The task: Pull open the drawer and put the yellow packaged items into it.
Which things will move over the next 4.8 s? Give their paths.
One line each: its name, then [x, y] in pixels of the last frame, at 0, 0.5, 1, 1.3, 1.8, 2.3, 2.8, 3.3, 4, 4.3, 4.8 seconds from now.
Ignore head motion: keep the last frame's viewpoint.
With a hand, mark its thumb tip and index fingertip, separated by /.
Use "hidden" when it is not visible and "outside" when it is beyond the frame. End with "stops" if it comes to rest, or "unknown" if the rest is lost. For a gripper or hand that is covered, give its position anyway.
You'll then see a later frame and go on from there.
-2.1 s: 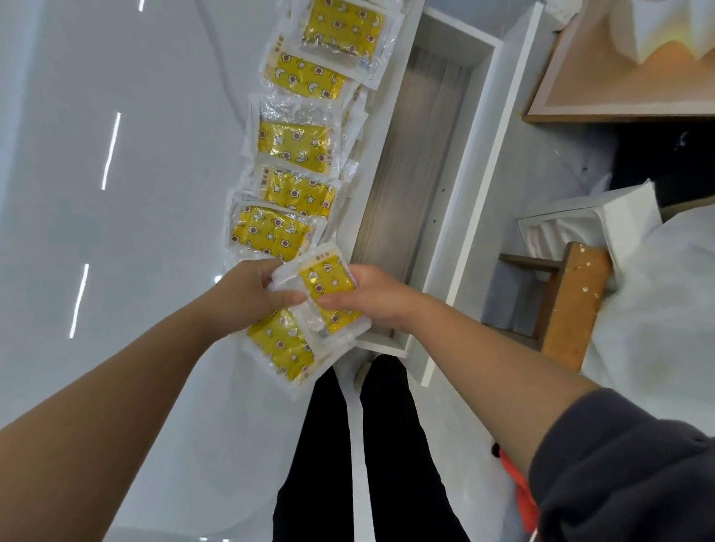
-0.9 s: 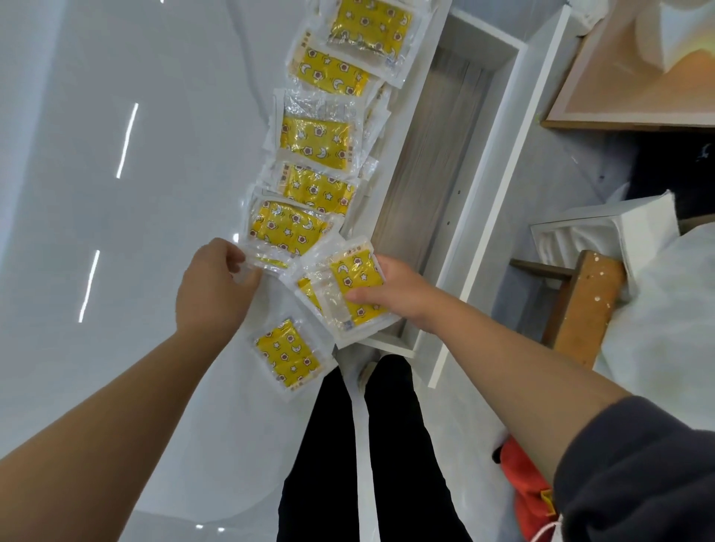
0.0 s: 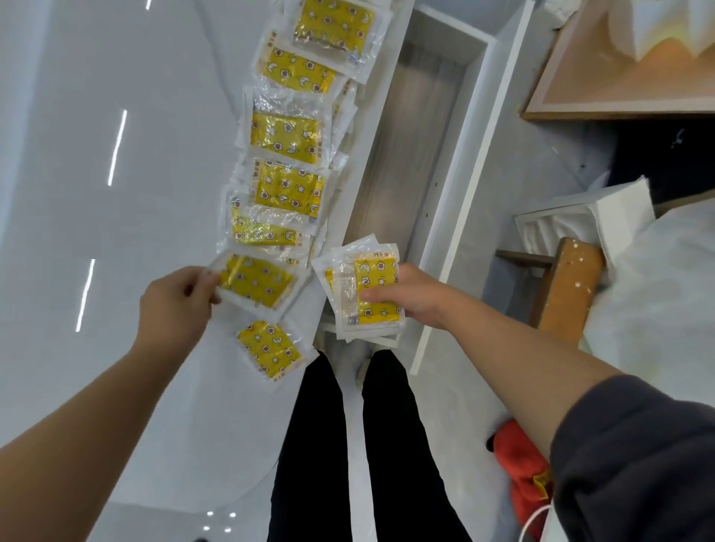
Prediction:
yellow patterned packet: [374, 291] [357, 322] [419, 268] [397, 225] [369, 243] [380, 247] [386, 216] [394, 207] [396, 182] [395, 184] [400, 181]
yellow patterned packet: [328, 279] [320, 322] [415, 263] [428, 229] [394, 246] [401, 236] [401, 236] [399, 222] [398, 208] [390, 211] [390, 211]
yellow patterned packet: [269, 348] [290, 351] [366, 338] [377, 315] [375, 319] [375, 315] [371, 308] stops
yellow patterned packet: [257, 280] [272, 331] [362, 309] [370, 294] [363, 302] [362, 298] [372, 278] [383, 266] stops
left hand: [209, 272]/[216, 297] [286, 328]/[226, 327] [346, 302]/[341, 306] [356, 292]/[352, 289] [333, 298]/[335, 301] [334, 293]/[343, 295] [345, 266]/[354, 271] [364, 221]/[362, 224] [368, 238]/[370, 209] [387, 240]/[388, 203] [371, 239]/[377, 238]
right hand: [360, 298]/[354, 283] [343, 320]/[341, 316] [413, 277]/[413, 272] [403, 235]/[402, 229] [385, 244]/[367, 237] [391, 248]/[384, 241] [400, 209]/[391, 206] [396, 196]/[393, 193] [408, 170]/[402, 156] [411, 185]/[400, 157] [398, 205]/[395, 201]

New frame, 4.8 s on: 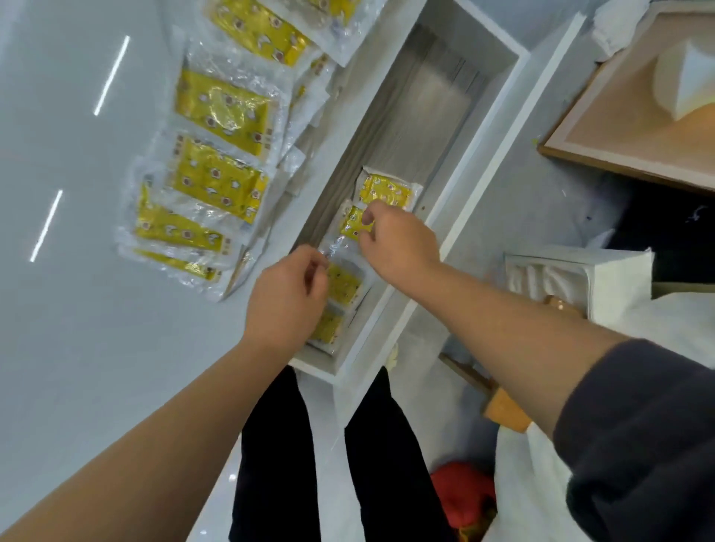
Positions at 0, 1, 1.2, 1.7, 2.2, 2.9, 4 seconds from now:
yellow patterned packet: [219, 179] [219, 179] [219, 179] [224, 231] [271, 245] hidden hidden
yellow patterned packet: [179, 227] [166, 260] [164, 267] [129, 314] [194, 262] [297, 283] [473, 156]
yellow patterned packet: hidden [163, 297] [149, 308] [70, 353] [149, 314] [227, 318] [427, 197]
yellow patterned packet: hidden hidden [153, 335] [38, 391] [144, 353] [200, 353] [399, 243]
left hand: [317, 264]/[326, 264] [162, 234]/[160, 236] [152, 255]/[158, 255] [117, 305]/[135, 310] [181, 256]/[203, 251] [248, 286]/[275, 267] [403, 170]/[402, 182]
right hand: [365, 227]/[365, 221] [203, 264]/[221, 284] [189, 271]/[213, 277] [248, 246]/[252, 245] [235, 302]/[233, 270] [292, 286]/[284, 270] [482, 160]/[463, 151]

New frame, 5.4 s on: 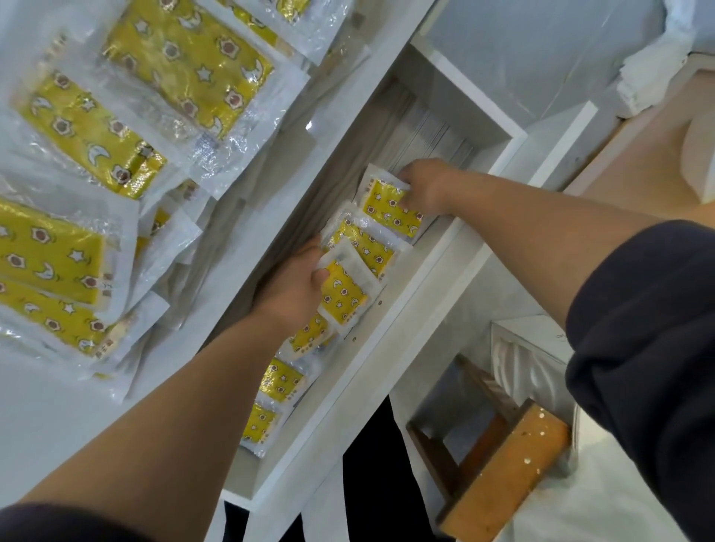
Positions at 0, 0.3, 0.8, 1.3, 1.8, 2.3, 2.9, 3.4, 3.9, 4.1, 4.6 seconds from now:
yellow patterned packet: [391, 208] [361, 248] stops
yellow patterned packet: [340, 291] [352, 270] [410, 175] [412, 166] [392, 205] stops
yellow patterned packet: [309, 332] [326, 316] [353, 274] [360, 275] [404, 200] [428, 145] stops
yellow patterned packet: [47, 251] [47, 251] [47, 251] [47, 251] [47, 251] [47, 251] [47, 251] [47, 251] [51, 282] [44, 326] outside
left hand: [325, 266]/[324, 235] [328, 244]/[329, 241] [351, 205]/[342, 220] [359, 206]/[356, 222] [382, 179]/[378, 190] [388, 139]/[391, 124] [343, 244]/[363, 225] [44, 347]/[10, 307] [84, 303]/[9, 246] [56, 346]/[9, 276] outside
right hand: [401, 200]/[404, 194] [385, 199]/[384, 189] [435, 153]/[428, 159] [450, 145]/[446, 137] [416, 173]/[412, 169] [441, 204]/[425, 151] [413, 234]/[409, 199] [181, 360]/[193, 326] [110, 311]/[160, 324] [96, 345]/[147, 338] [38, 374]/[54, 382]

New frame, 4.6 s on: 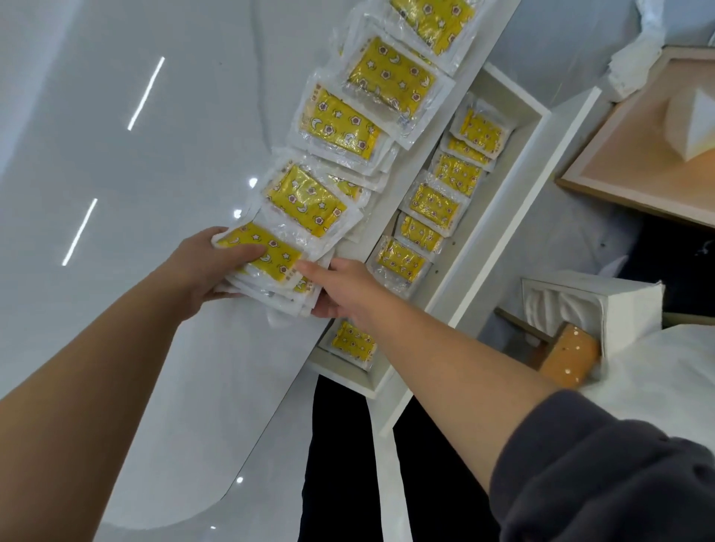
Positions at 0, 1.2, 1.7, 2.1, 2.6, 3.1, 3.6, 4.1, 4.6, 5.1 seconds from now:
yellow patterned packet: [263, 251] [267, 242] [272, 241] [281, 261] [295, 257] [415, 268] [396, 256] [372, 283] [366, 287] [392, 277]
yellow patterned packet: hidden [261, 282] [265, 300] [270, 306] [270, 298] [408, 313] [398, 287] [380, 311] [378, 311] hidden
yellow patterned packet: hidden hidden [224, 303] [228, 315] [227, 301] [372, 344] [361, 341] [359, 333] [350, 334] [369, 315]
left hand: [266, 248]/[253, 240] [255, 244]/[233, 225] [269, 255]/[258, 243] [241, 309]/[236, 310] [216, 274]/[226, 277] [357, 321]/[361, 322] [343, 342]/[338, 344] [340, 325]/[333, 330] [338, 330]/[329, 337] [350, 311]/[354, 310]
right hand: [296, 264]/[300, 271] [289, 269]/[296, 239] [261, 281]/[269, 260] [283, 287]/[287, 277] [288, 284]/[292, 272] [415, 295]/[417, 283] [402, 275]/[405, 267] [390, 299]/[386, 293] [386, 292]/[381, 288] [415, 282]/[422, 262]

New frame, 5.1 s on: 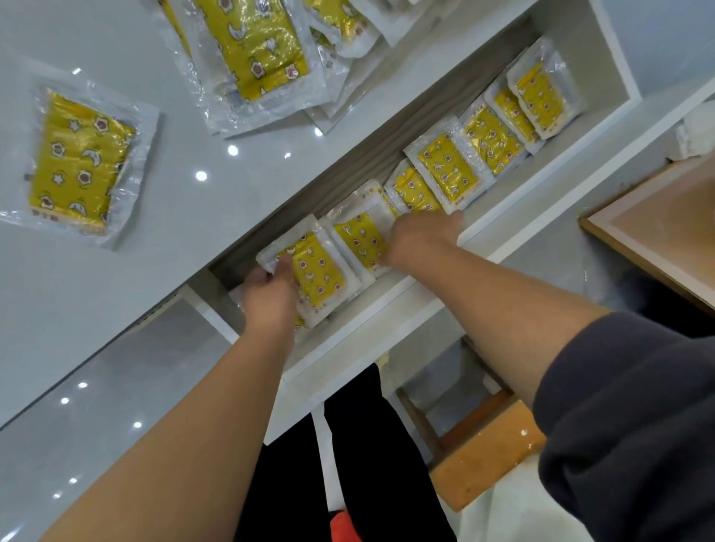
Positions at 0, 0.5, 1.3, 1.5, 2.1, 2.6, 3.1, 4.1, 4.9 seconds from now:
yellow patterned packet: [312, 269] [388, 230] [406, 199] stops
yellow patterned packet: [80, 161] [80, 161] [80, 161] [80, 161] [80, 161] [77, 127] outside [105, 116] outside
yellow patterned packet: hidden hidden hidden hidden hidden hidden hidden [163, 63] [48, 68]
yellow patterned packet: [252, 42] [252, 42] [252, 42] [252, 42] [252, 42] [252, 42] [273, 5] [268, 105] [180, 86]
left hand: [288, 255]/[295, 258] [345, 225]/[343, 225] [364, 233]/[366, 197] [373, 231]/[374, 191] [268, 232]/[277, 219] [105, 135]/[68, 135] outside [106, 104]/[51, 94] outside
right hand: [389, 255]/[407, 236] [385, 212]/[403, 215] [424, 175]/[437, 143] [436, 197]/[442, 151] [369, 221]/[356, 222] [211, 124]/[224, 81] [258, 48]/outside [201, 103]/[293, 55] [17, 84]/[37, 85]

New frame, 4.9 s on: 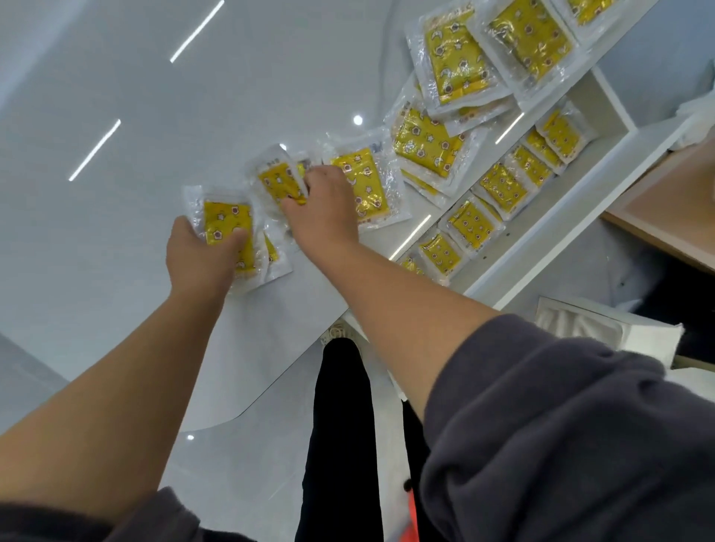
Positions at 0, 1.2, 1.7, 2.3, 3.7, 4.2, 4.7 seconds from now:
yellow patterned packet: [229, 235] [240, 267] [460, 265] [456, 236] [518, 179] [544, 164] [566, 139]
yellow patterned packet: [270, 248] [283, 282] [477, 292] [469, 234] [524, 171] [482, 189] [492, 205]
yellow patterned packet: [283, 182] [291, 221] [515, 213] [498, 185] [550, 151] [538, 162] [525, 172]
left hand: [244, 227]/[218, 225] [257, 260]/[237, 251] [467, 262]/[449, 247] [462, 226]/[430, 235] [506, 178]/[498, 181] [521, 176]/[522, 171] [487, 203]/[472, 178]
right hand: [287, 199]/[296, 197] [290, 234]/[292, 228] [512, 215]/[511, 201] [505, 186]/[501, 181] [562, 135]/[564, 141] [546, 140]/[540, 132] [569, 128]/[567, 128]

